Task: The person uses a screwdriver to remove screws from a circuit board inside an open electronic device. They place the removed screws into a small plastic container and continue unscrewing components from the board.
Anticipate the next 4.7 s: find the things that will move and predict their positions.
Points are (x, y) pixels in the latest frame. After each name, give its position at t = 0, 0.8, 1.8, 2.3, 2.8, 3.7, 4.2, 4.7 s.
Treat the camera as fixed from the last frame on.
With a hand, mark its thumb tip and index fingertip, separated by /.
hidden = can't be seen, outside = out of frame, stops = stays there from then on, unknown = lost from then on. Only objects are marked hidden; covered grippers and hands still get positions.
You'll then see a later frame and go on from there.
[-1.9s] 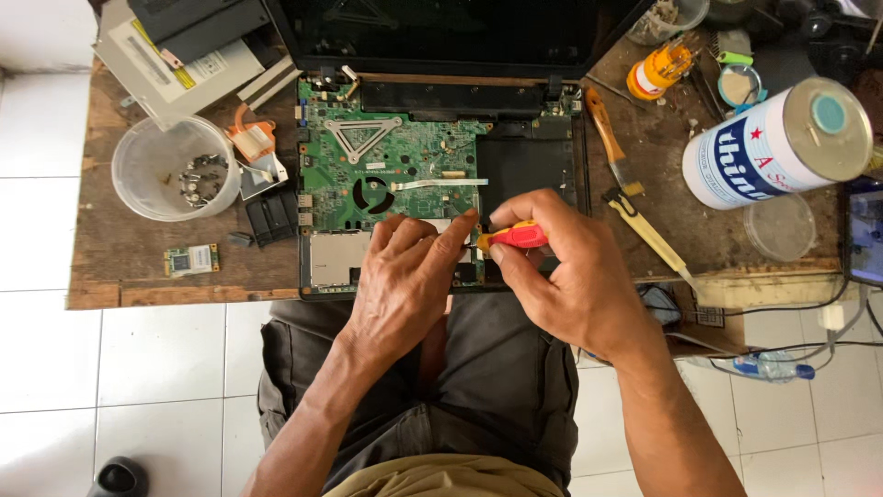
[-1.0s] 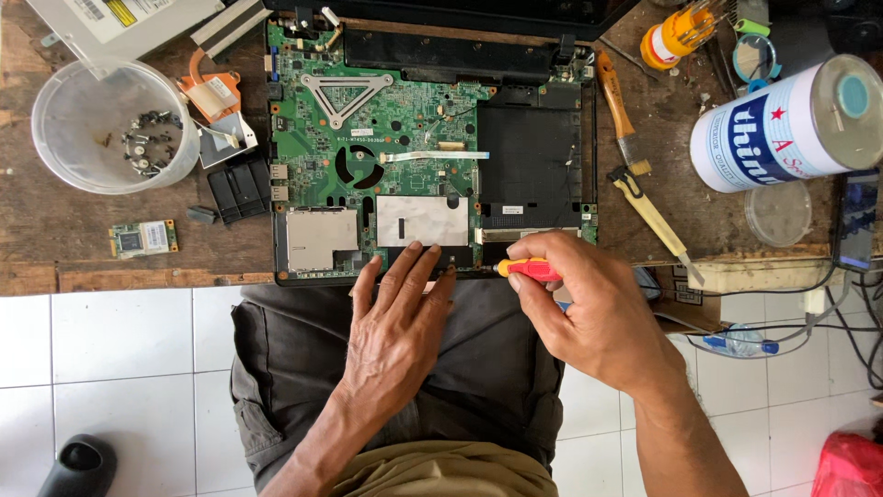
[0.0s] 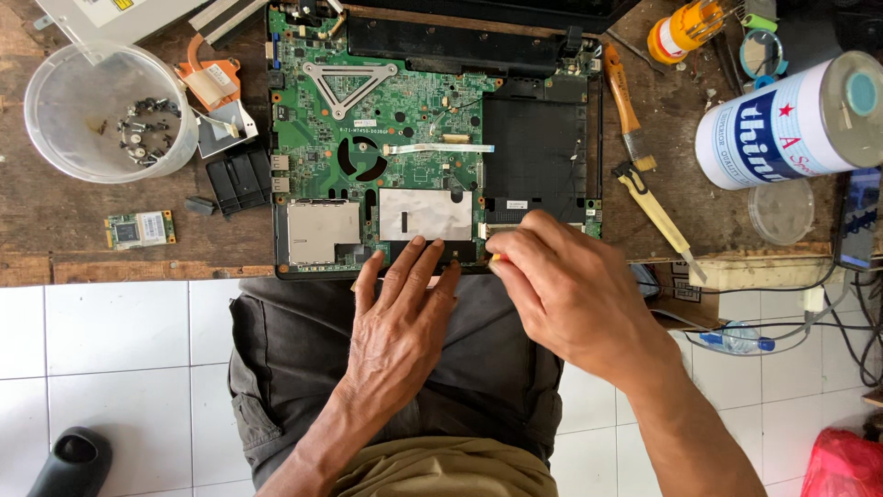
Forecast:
left hand: (451, 297)/(455, 269) (447, 295)/(468, 265) (446, 297)/(469, 267) (463, 332)/(467, 310) (460, 274)/(482, 294) (459, 276)/(480, 290) (461, 283)/(473, 306) (475, 275)/(481, 262)
right hand: (497, 258)/(500, 255) (500, 263)/(490, 238) (472, 269)/(499, 239) (510, 270)/(497, 242) (502, 264)/(501, 252) (481, 266)/(500, 256) (479, 265)/(510, 241) (484, 274)/(500, 236)

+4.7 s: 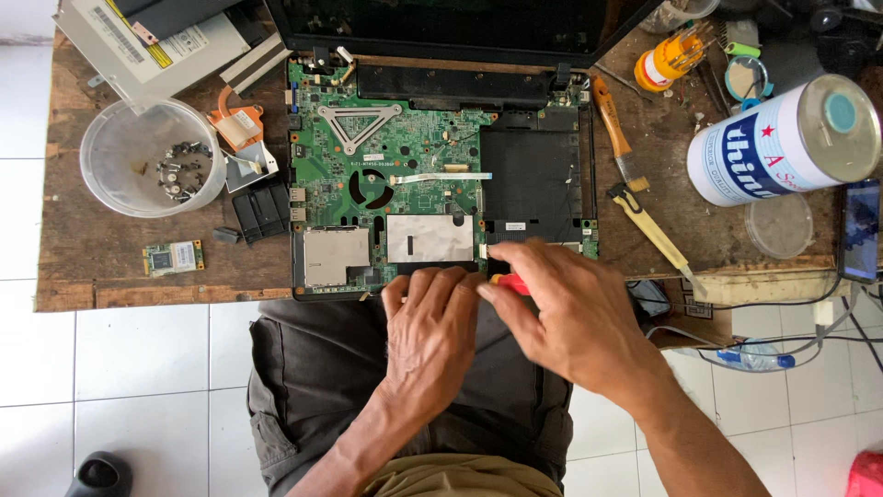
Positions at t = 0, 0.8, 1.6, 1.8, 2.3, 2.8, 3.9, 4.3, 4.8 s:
red and yellow screwdriver: (509, 282) (525, 282) (513, 287) (513, 283) (519, 279) (524, 280) (563, 276) (557, 280) (545, 282)
left hand: (475, 293)/(480, 280) (478, 294)/(480, 278) (468, 302)/(481, 278) (478, 283)/(479, 282) (472, 287)/(475, 284) (478, 297)/(472, 276) (458, 291)/(467, 289) (461, 282)/(467, 287) (458, 312)/(472, 305)
right hand: (482, 291)/(495, 256) (495, 277)/(506, 258) (481, 300)/(503, 267) (506, 292)/(500, 264) (509, 293)/(507, 256) (499, 288)/(510, 257) (551, 278)/(555, 248) (545, 283)/(554, 250) (532, 286)/(536, 254)

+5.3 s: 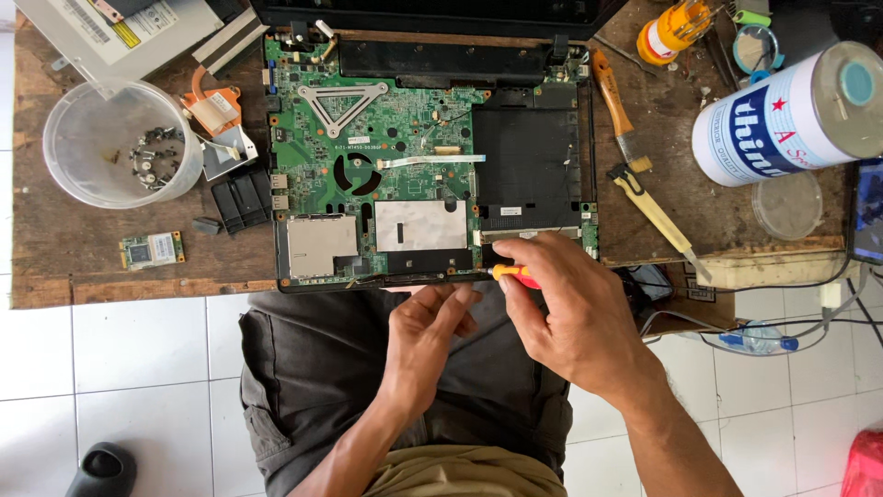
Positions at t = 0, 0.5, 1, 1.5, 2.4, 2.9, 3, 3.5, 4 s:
red and yellow screwdriver: (516, 273) (507, 271) (505, 270) (520, 273) (521, 261) (515, 258) (521, 255) (525, 262) (541, 258)
left hand: (468, 291)/(480, 298) (473, 279)/(487, 304) (471, 281)/(484, 309) (472, 276)/(484, 305) (474, 274)/(484, 305) (473, 275)/(484, 310) (472, 276)/(483, 305) (473, 281)/(481, 306) (455, 278)/(464, 276)
right hand: (505, 275)/(501, 247) (495, 275)/(494, 249) (469, 278)/(495, 255) (480, 259)/(489, 245) (494, 262)/(495, 238) (512, 270)/(503, 236) (487, 264)/(505, 227) (510, 270)/(508, 237) (530, 263)/(531, 227)

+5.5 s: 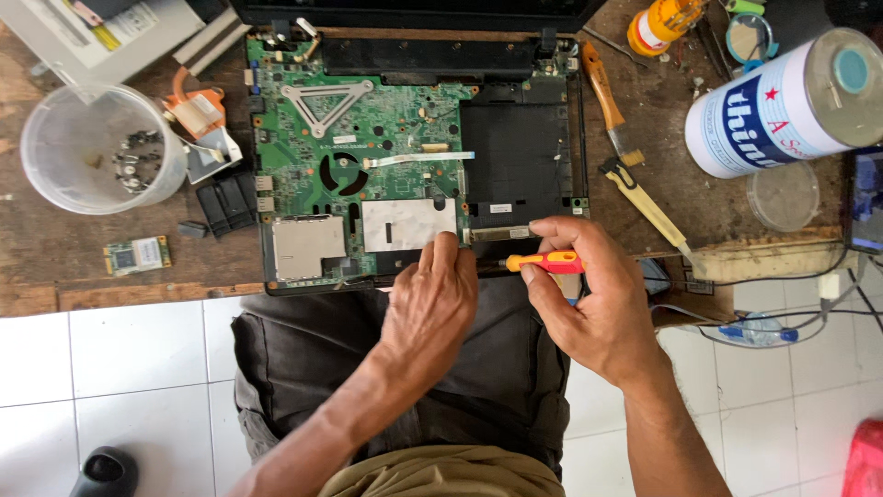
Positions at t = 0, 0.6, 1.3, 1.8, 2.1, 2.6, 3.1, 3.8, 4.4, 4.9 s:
red and yellow screwdriver: (542, 262) (539, 259) (530, 250) (546, 253) (540, 248) (537, 248) (537, 249) (542, 245) (499, 259) (483, 253)
tiny metal screw: hidden hidden (412, 226) (438, 236) (457, 244) (458, 246) (458, 249) (460, 246) hidden hidden
left hand: (446, 279)/(462, 277) (434, 257)/(448, 249) (390, 230)/(397, 210) (409, 228)/(414, 227) (451, 254)/(447, 240) (445, 247)/(442, 229) (447, 251)/(449, 230) (444, 252)/(433, 219) (436, 302)/(452, 267) (432, 301)/(451, 267)
right hand: (530, 268)/(536, 228) (529, 264)/(534, 226) (519, 256)/(525, 218) (536, 258)/(548, 221) (533, 255)/(544, 219) (530, 256)/(543, 215) (528, 258)/(541, 210) (532, 257)/(538, 220) (489, 263)/(483, 237) (474, 257)/(464, 235)

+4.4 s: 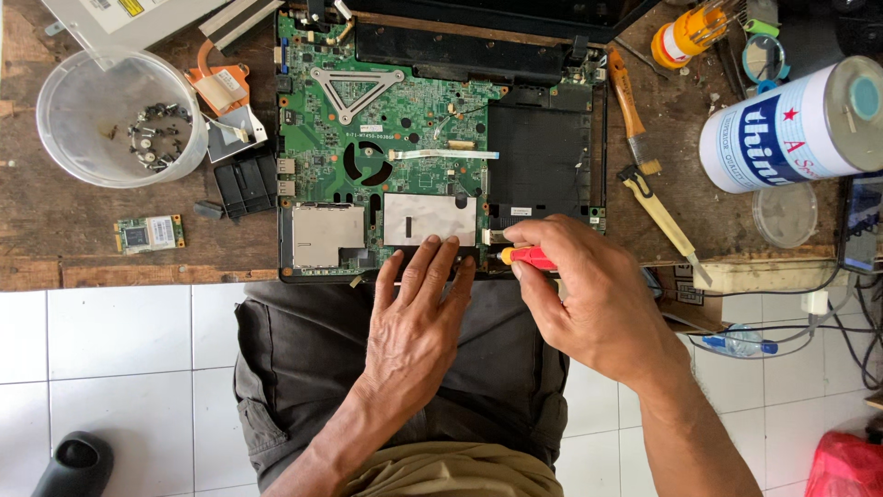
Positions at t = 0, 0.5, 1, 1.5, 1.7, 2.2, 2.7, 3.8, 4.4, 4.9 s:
red and yellow screwdriver: (527, 257) (511, 250) (501, 250) (495, 247) (497, 246) (502, 244) hidden hidden hidden (534, 244)
left hand: (451, 297)/(470, 263) (447, 296)/(469, 263) (448, 297)/(474, 264) (452, 306)/(481, 265) (457, 306)/(479, 267) (458, 306)/(476, 272) (461, 303)/(477, 269) (465, 286)/(482, 255) (466, 283)/(479, 267) (477, 265)/(483, 249)
right hand: (517, 261)/(513, 234) (501, 254)/(493, 231) (498, 253)/(491, 247) (495, 253)/(483, 241) (497, 254)/(471, 246) (485, 254)/(512, 246) (471, 251)/(495, 236) (500, 255)/(468, 251) (502, 255)/(496, 230) (517, 263)/(515, 223)

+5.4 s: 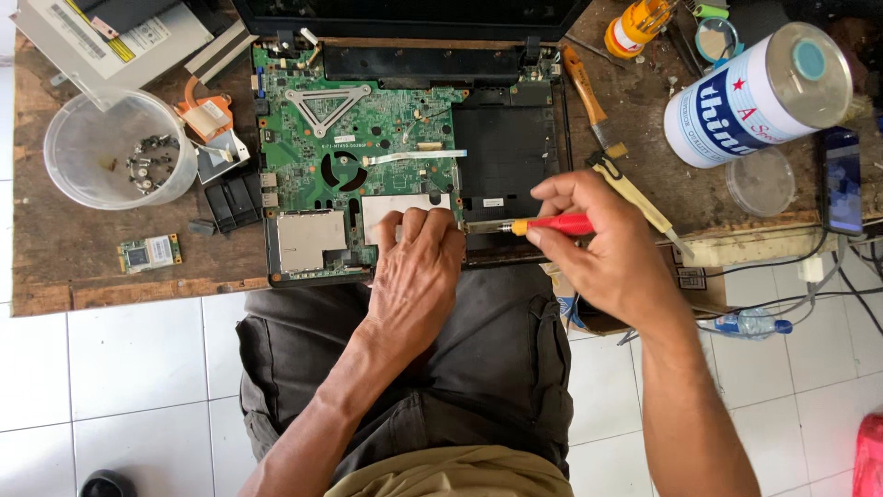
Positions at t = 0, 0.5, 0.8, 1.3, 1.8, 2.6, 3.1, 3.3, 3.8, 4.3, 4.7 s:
red and yellow screwdriver: (549, 225) (548, 227) (548, 219) (537, 208) (517, 208) (472, 211) (510, 207) (515, 226) (500, 241) (478, 244) (476, 239)
left hand: (449, 243)/(449, 250) (411, 235)/(416, 232) (401, 229)/(399, 231) (400, 218)/(405, 220) (441, 220)/(434, 224) (436, 223)/(428, 224) (426, 241)/(417, 213) (431, 277)/(418, 234) (437, 259)/(431, 244) stops
right hand: (531, 234)/(535, 198) (538, 232)/(543, 197) (534, 222)/(549, 194) (529, 216)/(536, 197) (516, 209)/(519, 183) (468, 222)/(451, 191) (499, 213)/(497, 187) (505, 237)/(503, 209) (489, 249)/(479, 223) (475, 253)/(457, 233) (443, 246)/(459, 231)

